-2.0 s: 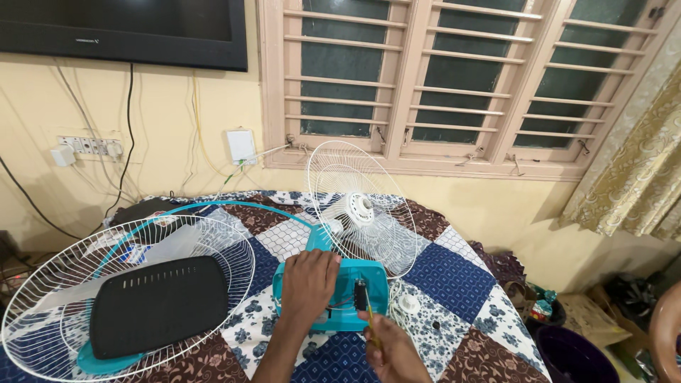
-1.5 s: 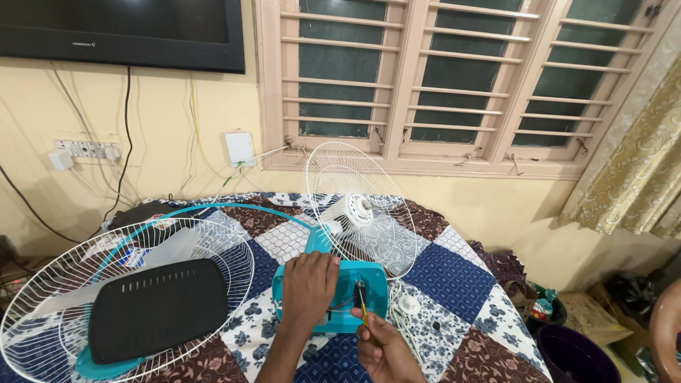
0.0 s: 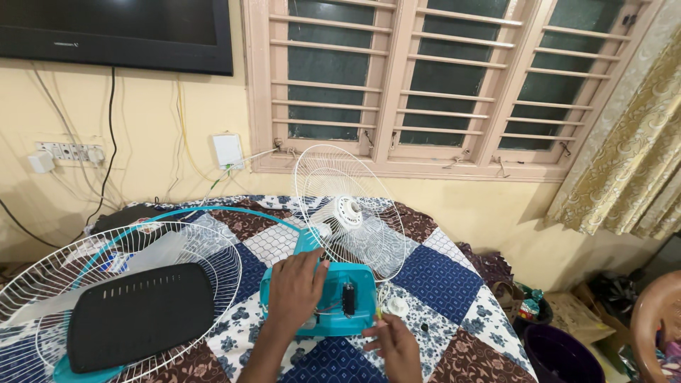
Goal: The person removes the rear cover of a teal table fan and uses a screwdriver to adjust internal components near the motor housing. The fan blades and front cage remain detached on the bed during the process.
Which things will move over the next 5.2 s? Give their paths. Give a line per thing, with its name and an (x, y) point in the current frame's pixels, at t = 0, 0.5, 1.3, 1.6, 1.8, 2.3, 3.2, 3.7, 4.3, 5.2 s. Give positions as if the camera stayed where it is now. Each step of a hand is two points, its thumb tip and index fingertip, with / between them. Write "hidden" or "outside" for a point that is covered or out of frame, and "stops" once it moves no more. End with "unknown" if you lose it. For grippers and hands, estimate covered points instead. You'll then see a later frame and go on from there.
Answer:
yellow-handled screwdriver: (378, 314) (364, 333) (361, 318) (357, 305) (362, 303) (374, 317) (360, 315) (358, 316) (359, 320) (356, 298)
left hand: (326, 263)/(321, 251) (348, 293)/(346, 261) (345, 294)/(346, 260) (341, 293)/(345, 255) (340, 292)/(344, 254) (344, 294)/(341, 253) (344, 288)/(335, 256) (338, 291)/(330, 255) (339, 310)/(334, 292) (347, 307)/(349, 303)
right hand: (380, 320)/(372, 314) (369, 319)/(354, 326) (368, 314)/(352, 321) (357, 312)/(353, 316) (360, 308)/(365, 307) (368, 325)/(369, 317) (367, 317)/(351, 316) (366, 320)/(348, 318) (367, 319)/(348, 318) (359, 318)/(356, 303)

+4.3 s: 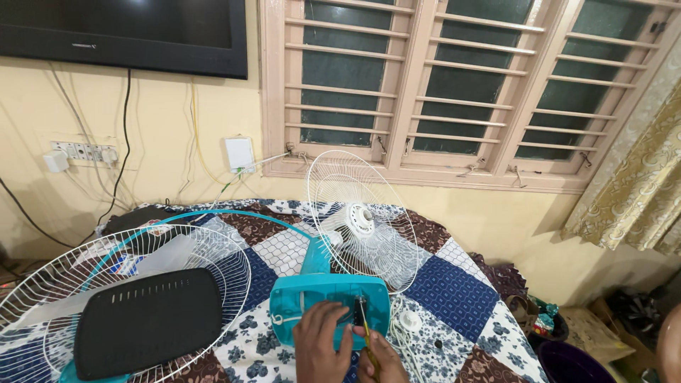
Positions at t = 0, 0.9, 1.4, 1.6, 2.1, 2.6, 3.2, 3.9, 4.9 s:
yellow-handled screwdriver: (367, 335) (365, 313) (362, 317) (363, 335) (367, 332) (371, 335) (367, 341) (398, 337) (436, 351)
left hand: (348, 326)/(344, 308) (355, 322)/(358, 317) (359, 316)/(365, 322) (360, 315)/(365, 320) (356, 315)/(363, 321) (358, 313)/(366, 317) (358, 318)/(368, 319) (353, 319)/(358, 316) (349, 312)/(347, 302)
right hand: (375, 334)/(355, 332) (368, 334)/(365, 318) (363, 351)/(362, 327) (362, 355)/(377, 329) (371, 355)/(374, 347) (373, 355)/(376, 342) (376, 347)/(369, 340) (406, 350)/(401, 341) (385, 328)/(389, 317)

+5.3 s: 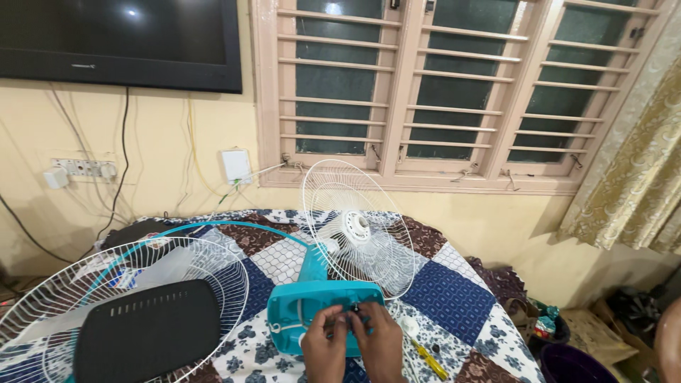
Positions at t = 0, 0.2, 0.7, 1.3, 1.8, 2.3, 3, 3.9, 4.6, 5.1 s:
yellow-handled screwdriver: (428, 359) (428, 359) (428, 359) (428, 359) (428, 359) (428, 359) (428, 359) (423, 351) (433, 339) (383, 346)
left hand: (342, 316)/(339, 307) (340, 318)/(338, 309) (351, 321)/(350, 306) (403, 355)/(405, 358) (406, 357)/(407, 361) (383, 355)/(385, 348) (379, 360)/(379, 352) (312, 324)/(311, 313) (342, 320)/(343, 305) (357, 326)/(342, 307)
right hand: (351, 314)/(360, 308) (354, 312)/(359, 310) (362, 321)/(365, 317) (410, 361)/(410, 354) (413, 367)/(411, 363) (436, 344)/(437, 337) (425, 344)/(424, 346) (432, 341)/(432, 335) (435, 349)/(431, 337) (378, 359)/(378, 341)

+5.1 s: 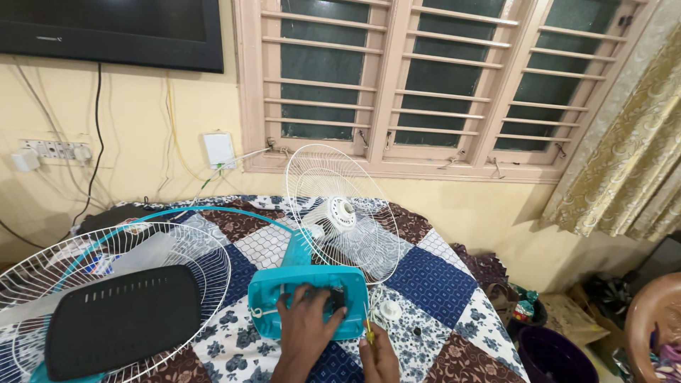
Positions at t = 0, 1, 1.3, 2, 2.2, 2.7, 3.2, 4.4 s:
yellow-handled screwdriver: (368, 330) (357, 337) (357, 339) (351, 343) (351, 342) (349, 343) (350, 341) (349, 336)
left hand: (344, 311)/(329, 293) (347, 313)/(338, 264) (341, 318)/(338, 256) (341, 315)/(334, 260) (340, 315)/(335, 260) (341, 316)/(334, 261) (336, 309)/(326, 271) (322, 275)/(314, 263)
right hand: (364, 343)/(365, 326) (360, 343)/(357, 334) (361, 348)/(355, 343) (357, 357)/(358, 359) (356, 355)/(355, 355) (355, 356)/(356, 358) (357, 347)/(352, 339) (348, 344)/(353, 322)

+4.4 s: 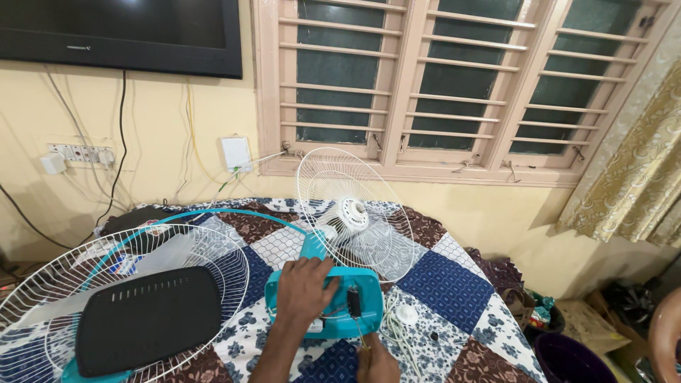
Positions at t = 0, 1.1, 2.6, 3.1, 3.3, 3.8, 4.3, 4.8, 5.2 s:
yellow-handled screwdriver: (363, 340) (364, 351) (362, 348) (363, 343) (366, 344) (382, 355) (370, 352) (363, 352) (361, 349)
left hand: (337, 279)/(329, 266) (344, 324)/(343, 304) (327, 290)/(320, 296) (327, 293)/(321, 299) (325, 293)/(319, 300) (346, 334)/(343, 317) (352, 317)/(350, 308) (348, 319)/(349, 313) (349, 322)/(350, 315)
right hand: (361, 349)/(366, 326) (370, 354)/(356, 353) (365, 355)/(355, 352) (362, 355)/(366, 336) (365, 354)/(368, 333) (379, 358)/(373, 341) (374, 353)/(357, 351) (365, 354)/(351, 352) (363, 355)/(352, 351)

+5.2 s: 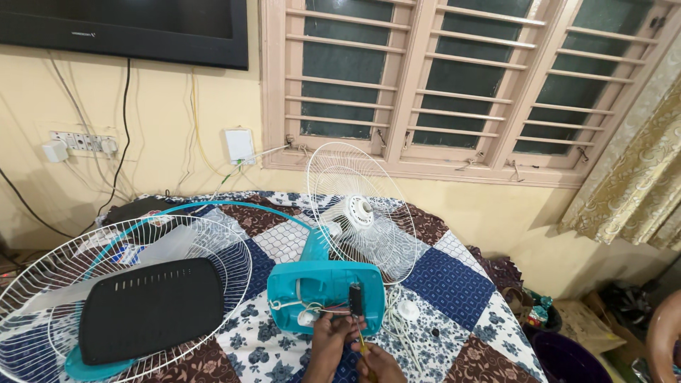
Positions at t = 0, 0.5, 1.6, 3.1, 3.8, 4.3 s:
left hand: (351, 316)/(351, 310) (349, 318)/(350, 311) (349, 318)/(351, 312) (329, 281)/(327, 260) (325, 282)/(327, 262) (317, 286)/(323, 260)
right hand: (363, 349)/(352, 344) (366, 352)/(362, 329) (368, 346)/(355, 344) (370, 349)/(357, 349) (366, 351)/(363, 340) (373, 355)/(373, 333)

